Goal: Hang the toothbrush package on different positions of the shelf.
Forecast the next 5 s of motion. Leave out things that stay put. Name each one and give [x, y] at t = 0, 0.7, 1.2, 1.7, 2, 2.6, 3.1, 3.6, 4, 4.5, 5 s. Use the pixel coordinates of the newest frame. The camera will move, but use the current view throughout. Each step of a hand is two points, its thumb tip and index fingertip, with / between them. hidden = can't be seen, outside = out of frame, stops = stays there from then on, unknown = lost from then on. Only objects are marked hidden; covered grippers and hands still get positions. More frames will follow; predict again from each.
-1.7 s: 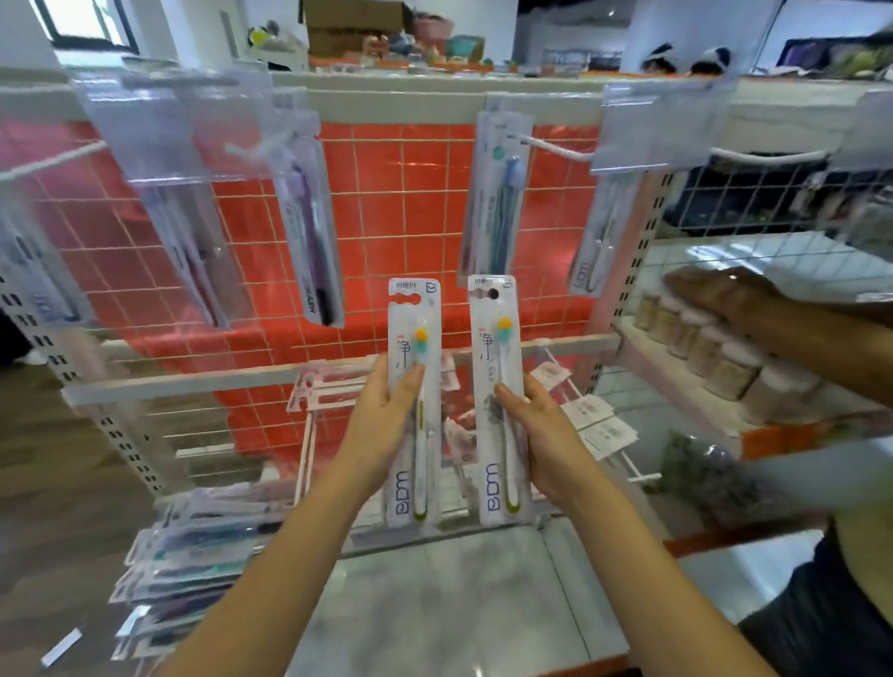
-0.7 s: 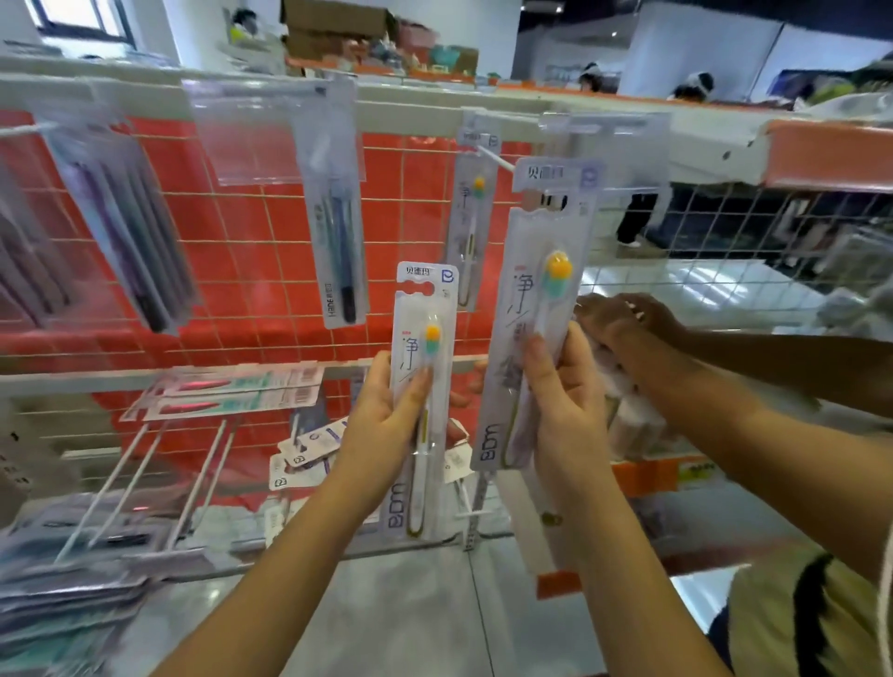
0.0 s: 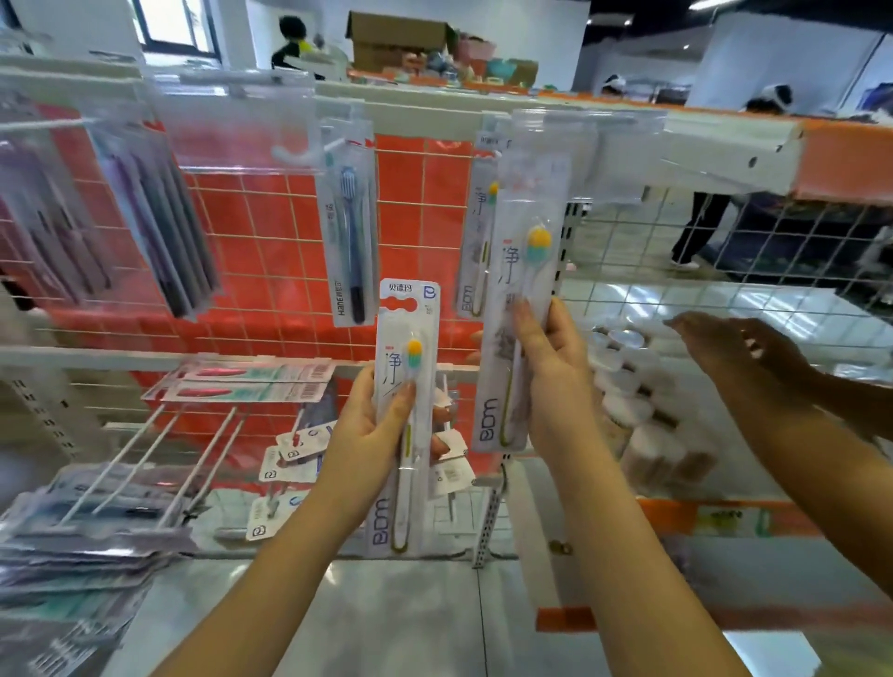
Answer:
BDM toothbrush package, yellow-trimmed handle: [519, 304] [487, 245] hidden hidden hidden hidden hidden hidden hidden hidden hidden
BDM toothbrush package, yellow-trimmed handle: [403, 416] [431, 388] [494, 342] [521, 302] [523, 317] [490, 263] [478, 252] [488, 245] stops
BDM toothbrush package, green-trimmed handle: [279, 514] [279, 514] [279, 514] [279, 514] [279, 514] [279, 514] [279, 514] [279, 514] [279, 514] [345, 499] [317, 521]
BDM toothbrush package, green-trimmed handle: [290, 468] [290, 468] [290, 468] [290, 468] [290, 468] [290, 468] [290, 468] [290, 468] [290, 468] [340, 465] [326, 480]
left hand: [413, 381]/[420, 365] [443, 358]/[448, 345] [507, 323]/[509, 304] [540, 284]/[543, 268] [543, 288]/[543, 271] [501, 230]/[498, 248] [491, 223]/[482, 241] [388, 341]/[384, 331] [344, 474]/[342, 459] [311, 527]/[326, 472] [300, 501]/[303, 487]
right hand: [510, 301]/[499, 294] [482, 229]/[477, 230] [493, 321]/[499, 317] [496, 377]/[493, 372] [507, 391]/[504, 388] [510, 401]/[507, 383] [484, 397]/[481, 388] [454, 391]/[448, 382] [384, 468]/[377, 436] [398, 469]/[369, 440] [381, 468]/[362, 449]

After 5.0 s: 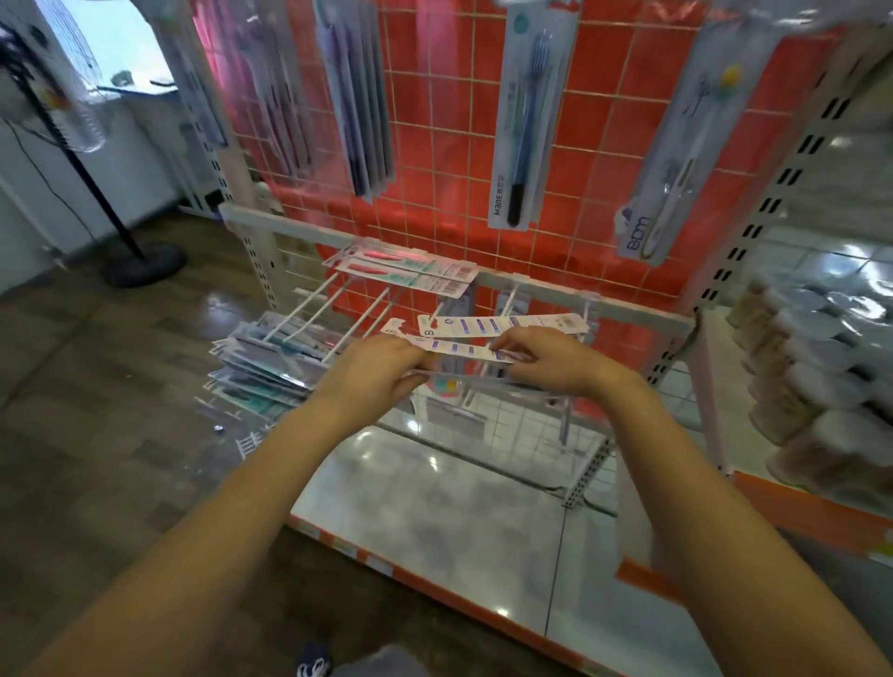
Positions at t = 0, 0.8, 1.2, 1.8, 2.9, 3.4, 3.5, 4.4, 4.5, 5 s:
BDM toothbrush package, green-trimmed handle: [444, 377] [542, 350] [539, 335] [450, 321] outside outside outside outside outside outside
BDM toothbrush package, green-trimmed handle: [458, 348] [597, 301] [596, 299] [528, 289] outside [25, 167] [18, 155] outside outside outside
left hand: [428, 373]/[433, 363] [509, 244]/[514, 245] [521, 258]/[530, 271] [486, 338]/[496, 328] [92, 278]/[135, 277] [115, 213]/[155, 237] [111, 199]/[142, 220] outside outside outside/[18, 113]
right hand: [503, 368]/[489, 348] [548, 361]/[535, 335] [546, 352]/[547, 331] [544, 338]/[535, 329] [176, 276]/[185, 263] [179, 227]/[184, 213] [179, 211]/[180, 208] [96, 163]/[115, 160] [95, 167]/[114, 160] [98, 170]/[122, 167]

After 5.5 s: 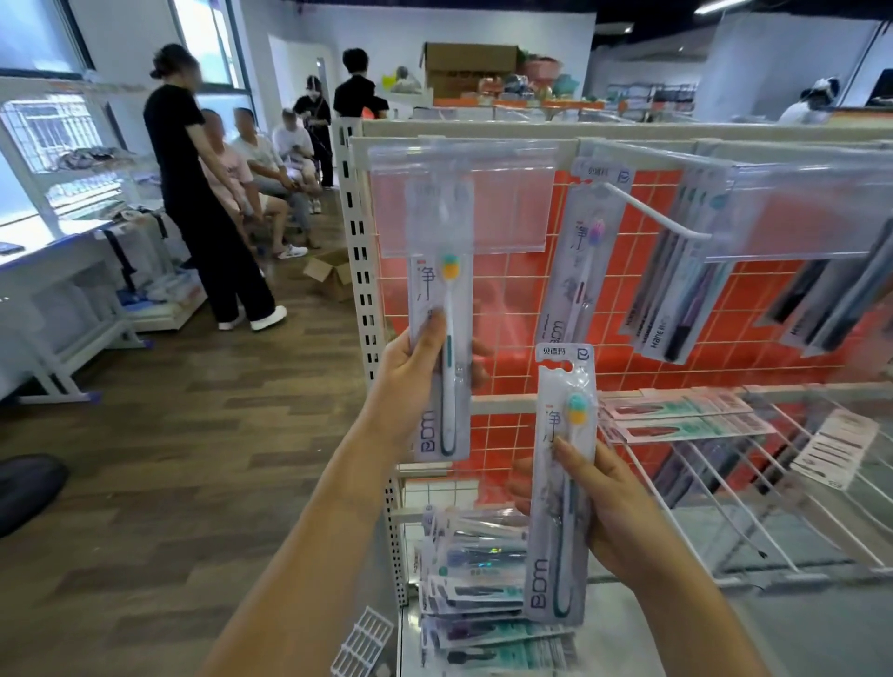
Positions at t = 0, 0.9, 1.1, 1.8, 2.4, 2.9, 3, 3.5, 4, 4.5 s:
BDM toothbrush package, green-trimmed handle: [442, 318] [446, 269] [445, 271] [404, 319] [404, 319] [404, 319] [404, 319] hidden hidden hidden
BDM toothbrush package, green-trimmed handle: [561, 484] [571, 484] [564, 483] [514, 435] [459, 343] [439, 287] [440, 280] [429, 274] [446, 287] [446, 287]
left hand: [442, 311]/[484, 347] [437, 259]/[465, 274] [439, 261]/[442, 297] [430, 414]/[435, 406] [409, 433]/[420, 430] [409, 449]/[417, 444] [408, 457]/[414, 451] [423, 460]/[430, 455] [579, 415]/[578, 403] [706, 449]/[698, 440]
right hand: [553, 444]/[529, 433] [561, 444]/[539, 432] [552, 444]/[530, 435] [512, 404]/[500, 369] [450, 333]/[431, 307] [426, 262]/[419, 263] [425, 256]/[420, 264] [434, 263]/[437, 268] [602, 397]/[605, 371] [744, 453]/[728, 414]

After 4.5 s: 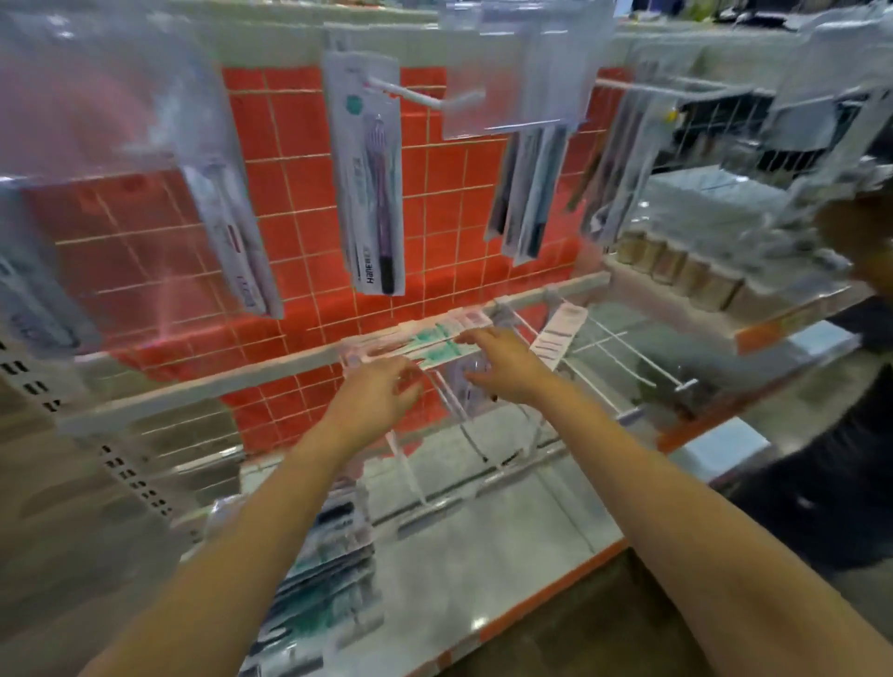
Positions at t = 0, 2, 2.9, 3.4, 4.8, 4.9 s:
Hane pink toothbrush package: [426, 355] [406, 350] [399, 421] [411, 413] [479, 483] [493, 517]
Hane pink toothbrush package: [419, 335] [437, 332] [476, 387] [467, 356] [609, 406] [636, 433]
left hand: [422, 380]/[423, 370] [408, 344]/[427, 341] [390, 377]/[372, 382] [400, 362]/[380, 357] [476, 427]/[479, 410] [485, 462]/[492, 440]
right hand: [470, 370]/[458, 335] [485, 332]/[459, 327] [456, 368]/[446, 362] [471, 347]/[432, 337] [598, 388]/[576, 380] [629, 417]/[599, 404]

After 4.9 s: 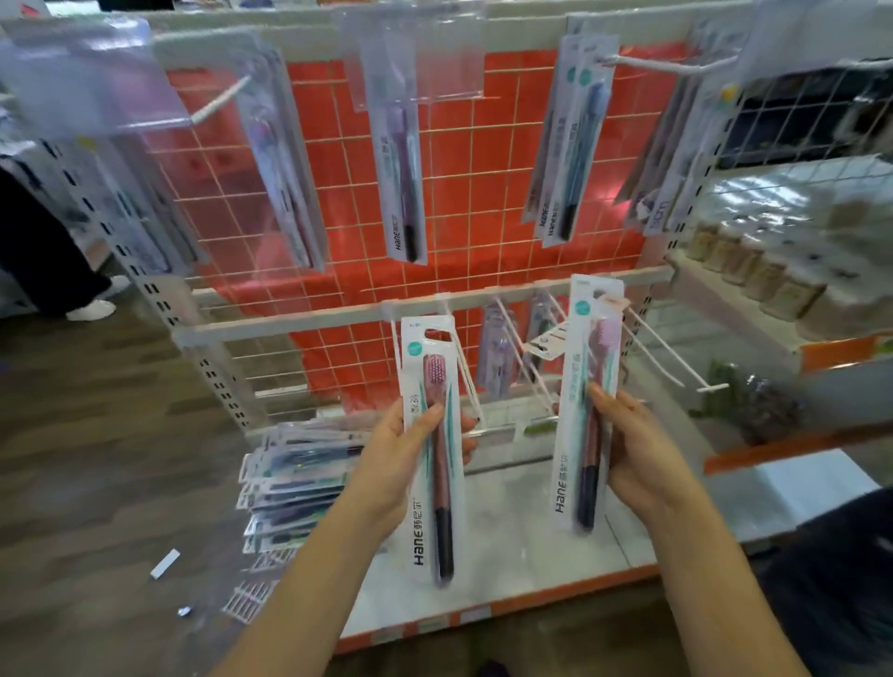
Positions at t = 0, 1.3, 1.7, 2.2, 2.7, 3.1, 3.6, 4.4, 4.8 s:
Hane pink toothbrush package: [434, 449] [673, 604] [663, 577] [640, 529] [612, 501] [607, 498] [615, 498] hidden hidden
Hane pink toothbrush package: [586, 405] outside [818, 557] [759, 516] [697, 506] [688, 543] [717, 548] hidden hidden
left hand: [441, 405]/[454, 390] [683, 559]/[685, 545] [670, 533]/[668, 520] [657, 505]/[648, 493] [625, 485]/[624, 480] [619, 486]/[619, 476] [628, 494]/[627, 474] unknown
right hand: [581, 389]/[566, 377] [757, 544]/[733, 522] [739, 536]/[718, 518] [709, 509]/[690, 509] [657, 484]/[642, 483] [651, 469]/[636, 458] [674, 437]/[665, 425] unknown

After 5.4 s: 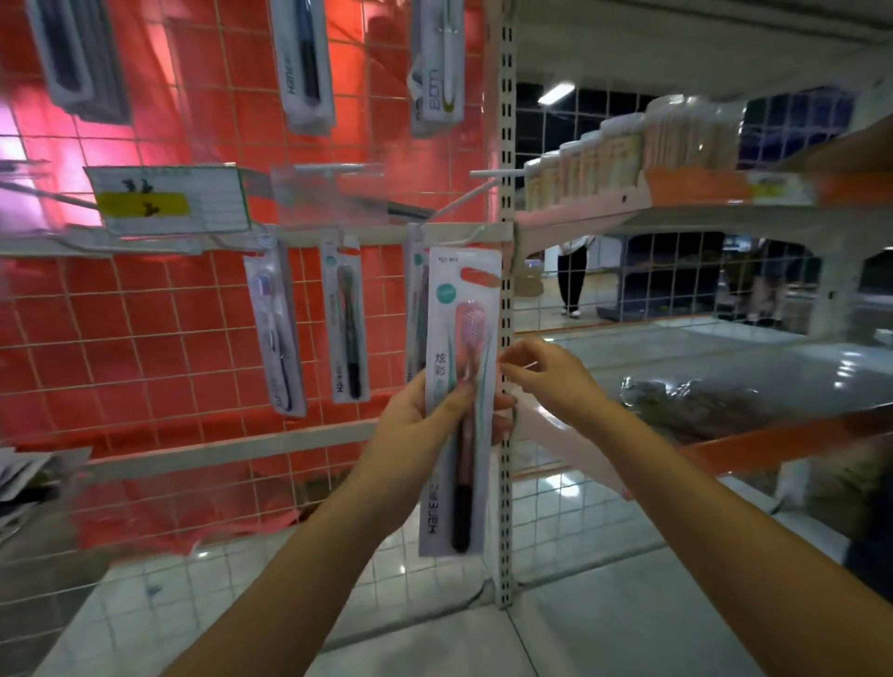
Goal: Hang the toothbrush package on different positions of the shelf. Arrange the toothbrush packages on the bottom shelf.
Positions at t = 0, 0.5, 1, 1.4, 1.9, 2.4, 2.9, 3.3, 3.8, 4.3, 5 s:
Hane pink toothbrush package: [459, 401] [463, 352] [438, 330] [422, 327] [426, 314] stops
white toothbrush package with blue-striped back: [374, 202] [374, 202] [374, 202] [374, 202] [374, 202] [374, 202] [374, 202] [374, 202] [351, 201] [330, 282] [144, 199]
left hand: [476, 381]/[488, 374] [468, 312]/[479, 312] [443, 303]/[446, 304] [434, 295]/[421, 295] [425, 369]/[412, 380] [435, 471]/[429, 465] [526, 398]/[515, 404] [488, 224]/[476, 270] [250, 107]/[261, 138] [181, 174]/[189, 195] outside
right hand: [496, 362]/[497, 360] [529, 404]/[524, 401] [507, 452]/[501, 450] [490, 470]/[483, 467] [497, 448]/[493, 445] [473, 488]/[474, 473] [566, 392]/[563, 391] [636, 163]/[619, 185] [416, 137]/[397, 151] [360, 218]/[350, 213] [186, 139]/[191, 145]

